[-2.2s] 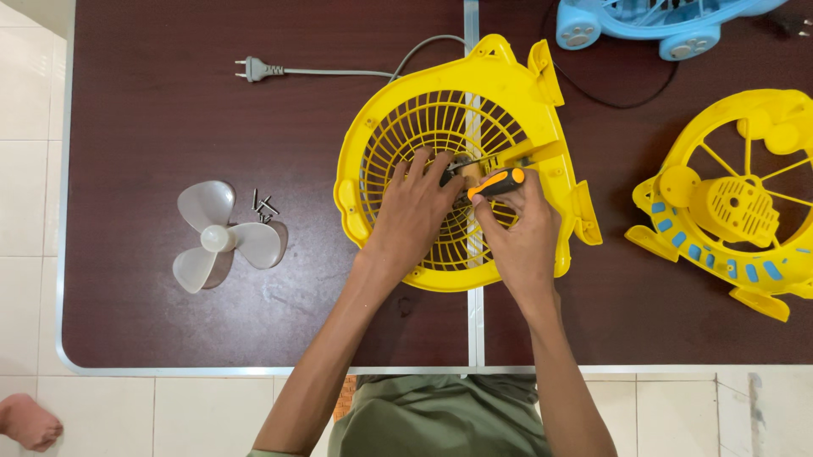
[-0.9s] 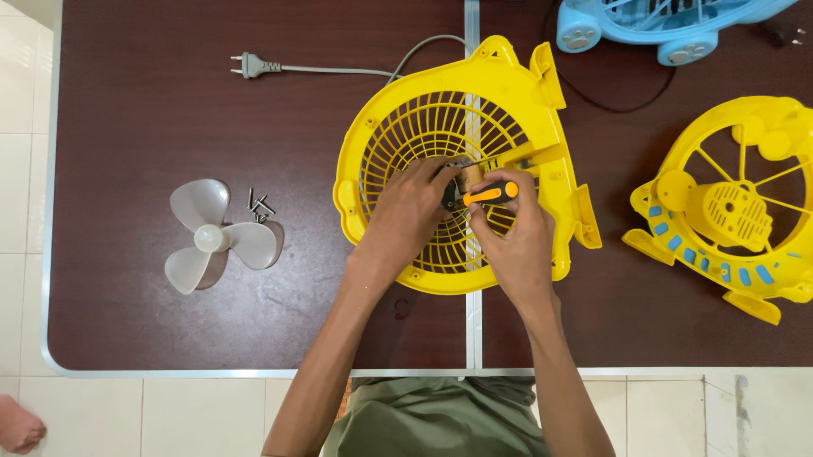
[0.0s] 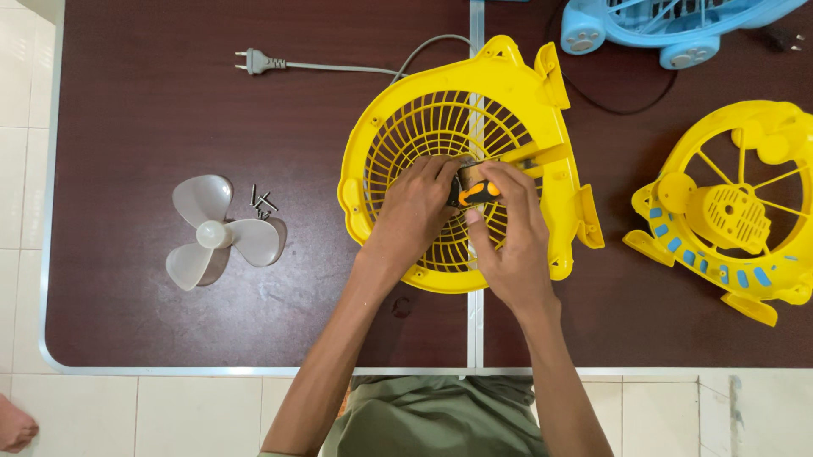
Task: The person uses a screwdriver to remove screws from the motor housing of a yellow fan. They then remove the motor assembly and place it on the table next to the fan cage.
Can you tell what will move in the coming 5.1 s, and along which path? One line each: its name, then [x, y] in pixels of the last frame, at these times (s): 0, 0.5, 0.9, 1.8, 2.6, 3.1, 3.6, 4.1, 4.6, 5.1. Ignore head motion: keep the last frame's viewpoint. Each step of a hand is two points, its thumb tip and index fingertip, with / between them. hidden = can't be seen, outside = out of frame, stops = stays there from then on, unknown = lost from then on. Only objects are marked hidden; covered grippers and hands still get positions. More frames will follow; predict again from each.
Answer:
left hand: [451, 212]/[459, 165] [454, 214]/[452, 161] [452, 215]/[450, 164] [480, 214]/[481, 168] [474, 214]/[475, 171] [474, 217]/[472, 176] [463, 218]/[462, 185] [467, 215]/[465, 168] [457, 221]/[460, 161] [452, 213]/[455, 162]
right hand: [473, 210]/[486, 171] [482, 206]/[481, 185] [480, 204]/[495, 178] [476, 200]/[502, 176] [475, 205]/[491, 180] [473, 212]/[487, 184] [453, 225]/[469, 176] [474, 210]/[479, 178] [482, 201]/[489, 169] [494, 197]/[505, 169]

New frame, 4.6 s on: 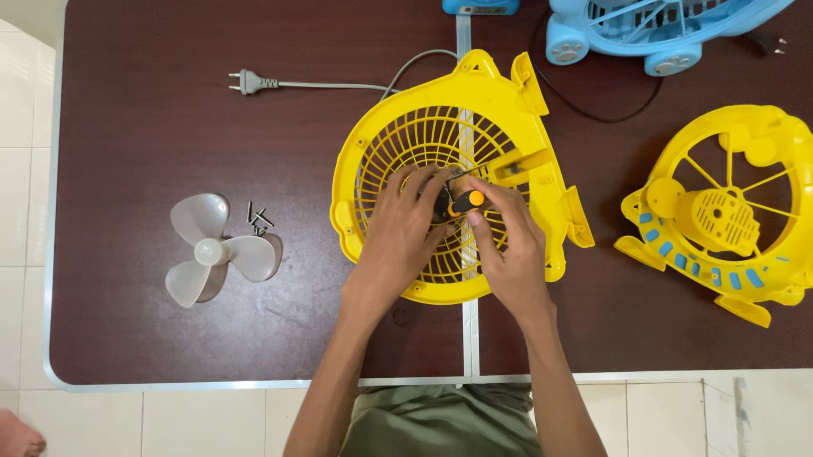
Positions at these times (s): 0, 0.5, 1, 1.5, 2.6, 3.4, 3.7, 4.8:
black and orange screwdriver: [466, 202] [477, 198] [490, 197] [505, 200] [403, 220] [344, 238] [347, 222] [240, 205]
black motor bracket: [442, 204] [442, 204] [445, 203] [446, 209] [340, 207] [295, 224] [287, 219] [186, 224]
left hand: [446, 232]/[447, 174] [442, 224]/[443, 175] [447, 223]/[443, 174] [453, 229]/[446, 178] [362, 230]/[322, 183] [314, 246]/[294, 206] [305, 240]/[281, 202] [206, 226]/[172, 211]
right hand: [470, 214]/[474, 182] [481, 209]/[490, 182] [495, 208]/[506, 180] [513, 212]/[533, 183] [375, 228]/[377, 207] [316, 253]/[312, 215] [315, 235]/[318, 215] [220, 211]/[228, 199]

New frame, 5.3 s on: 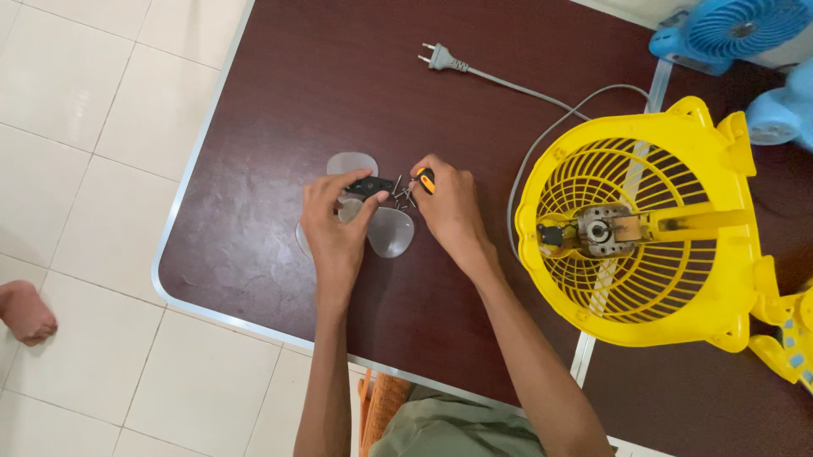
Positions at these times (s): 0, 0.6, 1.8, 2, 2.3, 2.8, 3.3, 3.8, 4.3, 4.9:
black and orange screwdriver: [426, 180] [493, 190] outside outside outside outside outside outside [725, 249] [715, 259]
black motor bracket: [371, 187] [435, 182] outside outside outside outside outside outside stops
left hand: [386, 196]/[368, 171] [457, 198]/[444, 157] outside outside outside outside outside [679, 255]/[684, 229] [603, 279]/[620, 225] [598, 278]/[615, 231]
right hand: [413, 180]/[417, 171] [463, 180]/[462, 167] outside outside outside outside outside outside [718, 250]/[739, 224] [713, 254]/[729, 229]

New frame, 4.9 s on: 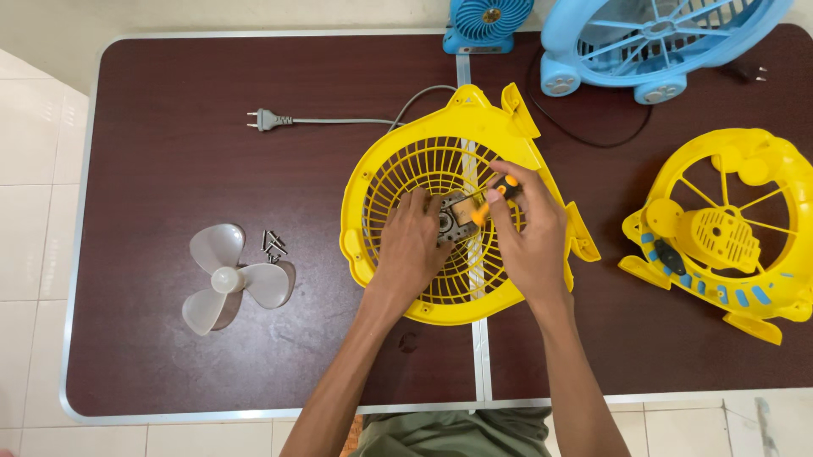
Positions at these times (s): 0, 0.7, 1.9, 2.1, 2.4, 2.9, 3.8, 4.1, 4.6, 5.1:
black and orange screwdriver: [495, 197] hidden [610, 238] [657, 257] [693, 275] [677, 271] [660, 270] [657, 272] [672, 273] [703, 278]
silver motor rotor with shaft: [445, 222] [442, 227] [535, 214] [578, 228] [606, 238] [609, 242] [579, 232] [581, 237] [567, 229] [578, 232]
left hand: [447, 245]/[441, 200] [448, 247]/[443, 198] [568, 242]/[547, 199] [618, 258]/[603, 215] [652, 271]/[639, 229] [654, 272]/[649, 231] [622, 264]/[610, 221] [621, 266]/[611, 224] [606, 258]/[591, 219] [618, 258]/[602, 220]
right hand: [491, 194]/[496, 168] [448, 222]/[449, 213] [563, 229]/[570, 211] [607, 241]/[615, 227] [644, 253]/[654, 243] [652, 247]/[645, 253] [628, 244]/[627, 241] [620, 249]/[623, 238] [625, 249]/[632, 234] [659, 254]/[665, 239]

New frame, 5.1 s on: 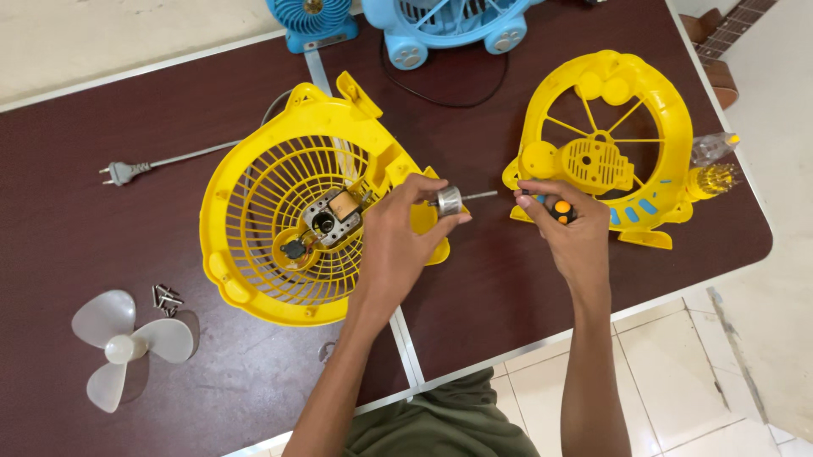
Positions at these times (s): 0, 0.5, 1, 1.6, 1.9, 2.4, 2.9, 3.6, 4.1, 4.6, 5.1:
black and orange screwdriver: [563, 211] [584, 228] [590, 224] [543, 234] [537, 230] [538, 227] [545, 221] [560, 207] [535, 249] [543, 228] [537, 221]
silver motor rotor with shaft: [450, 201] [511, 215] [508, 211] [507, 213] [505, 212] [505, 212] [505, 210] [501, 208] stops
left hand: [467, 219]/[440, 187] [520, 232]/[505, 201] [516, 227]/[504, 197] [514, 228]/[503, 200] [510, 225]/[500, 200] [508, 227]/[501, 203] [509, 224]/[501, 200] [507, 222]/[498, 198] [497, 217]/[496, 192] stops
right hand: [519, 200]/[522, 184] [548, 219]/[557, 202] [556, 214]/[562, 204] [526, 227]/[532, 212] [523, 224]/[533, 202] [518, 222]/[529, 212] [519, 216]/[529, 209] [536, 195]/[538, 182] [513, 244]/[510, 229] [514, 230]/[526, 211] [511, 219]/[527, 215]

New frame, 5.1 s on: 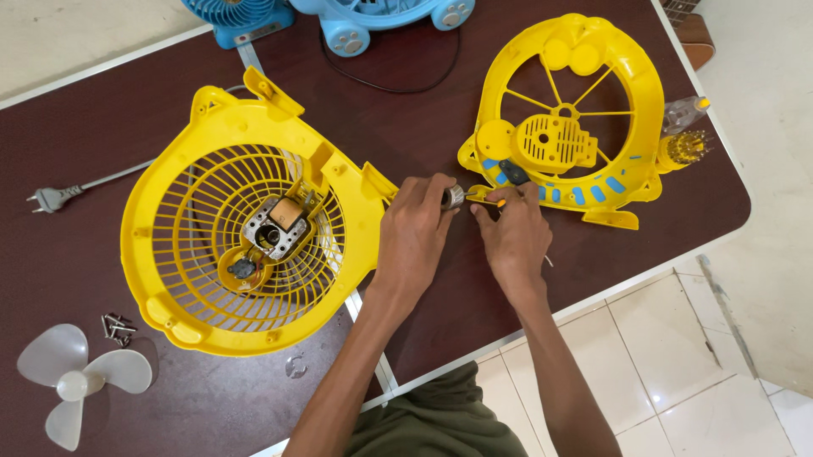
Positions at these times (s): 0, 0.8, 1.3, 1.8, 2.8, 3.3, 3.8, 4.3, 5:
black and orange screwdriver: [503, 207] [494, 207] [497, 203] [485, 209] [486, 210] [507, 227] [505, 233] [500, 237] [510, 235]
right hand: [476, 207]/[492, 202] [474, 198]/[480, 191] [476, 198]/[484, 187] [470, 196]/[477, 182] [471, 199]/[479, 192] [479, 220]/[482, 213] [484, 223]/[482, 219] [473, 234]/[483, 222] [487, 219]/[487, 209]

